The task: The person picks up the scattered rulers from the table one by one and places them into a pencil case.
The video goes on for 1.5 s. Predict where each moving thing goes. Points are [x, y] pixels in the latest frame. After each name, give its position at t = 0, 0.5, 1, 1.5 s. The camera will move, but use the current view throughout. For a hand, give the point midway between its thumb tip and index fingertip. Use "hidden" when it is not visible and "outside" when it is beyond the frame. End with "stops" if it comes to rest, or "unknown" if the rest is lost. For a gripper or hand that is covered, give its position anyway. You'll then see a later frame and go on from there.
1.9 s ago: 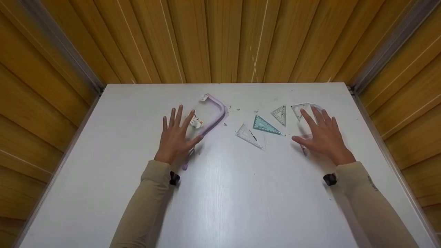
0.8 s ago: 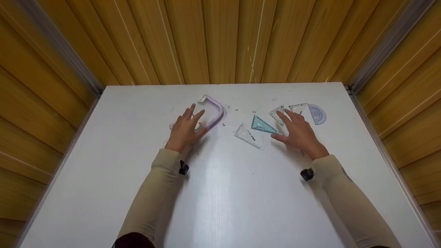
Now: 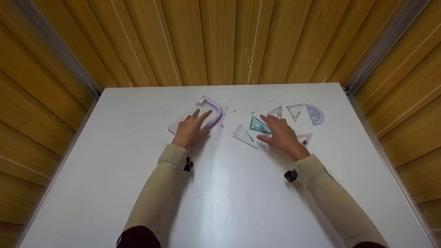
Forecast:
right hand: [263, 128] [256, 131] [251, 132] [252, 133]

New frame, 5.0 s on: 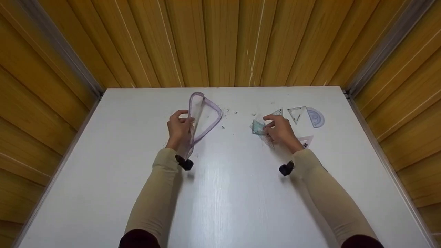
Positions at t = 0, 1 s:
long clear triangle ruler: [259, 125] [269, 116]
right hand: [268, 126] [277, 114]

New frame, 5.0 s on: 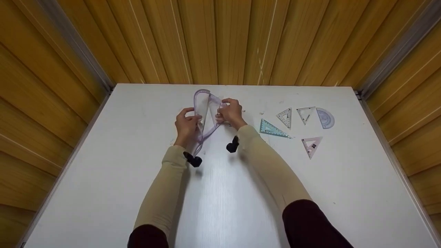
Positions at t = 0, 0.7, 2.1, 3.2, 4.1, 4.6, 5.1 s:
right hand: [224, 108] [220, 111] [219, 113] [219, 108] [226, 104] [234, 103] [239, 105]

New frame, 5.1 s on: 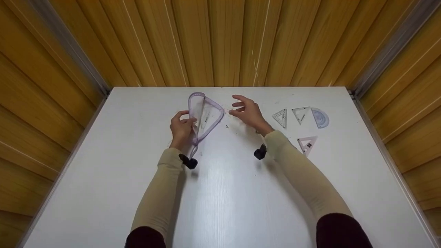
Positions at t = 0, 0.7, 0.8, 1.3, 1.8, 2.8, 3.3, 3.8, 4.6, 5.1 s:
right hand: [234, 106] [244, 111] [246, 111] [255, 113] [261, 115] [267, 124] [269, 128] [270, 130] [271, 130] [273, 128]

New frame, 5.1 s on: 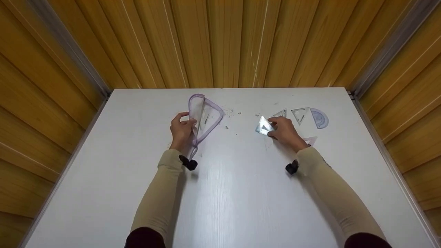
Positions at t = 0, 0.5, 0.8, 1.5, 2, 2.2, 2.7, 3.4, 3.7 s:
teal triangle ruler: [265, 127] [267, 125] [267, 125] [270, 121] [272, 118] [273, 116] [274, 114] [273, 111] [272, 110]
right hand: [272, 129] [275, 126] [276, 125] [278, 121] [280, 116] [280, 115] [281, 112] [281, 109] [280, 108]

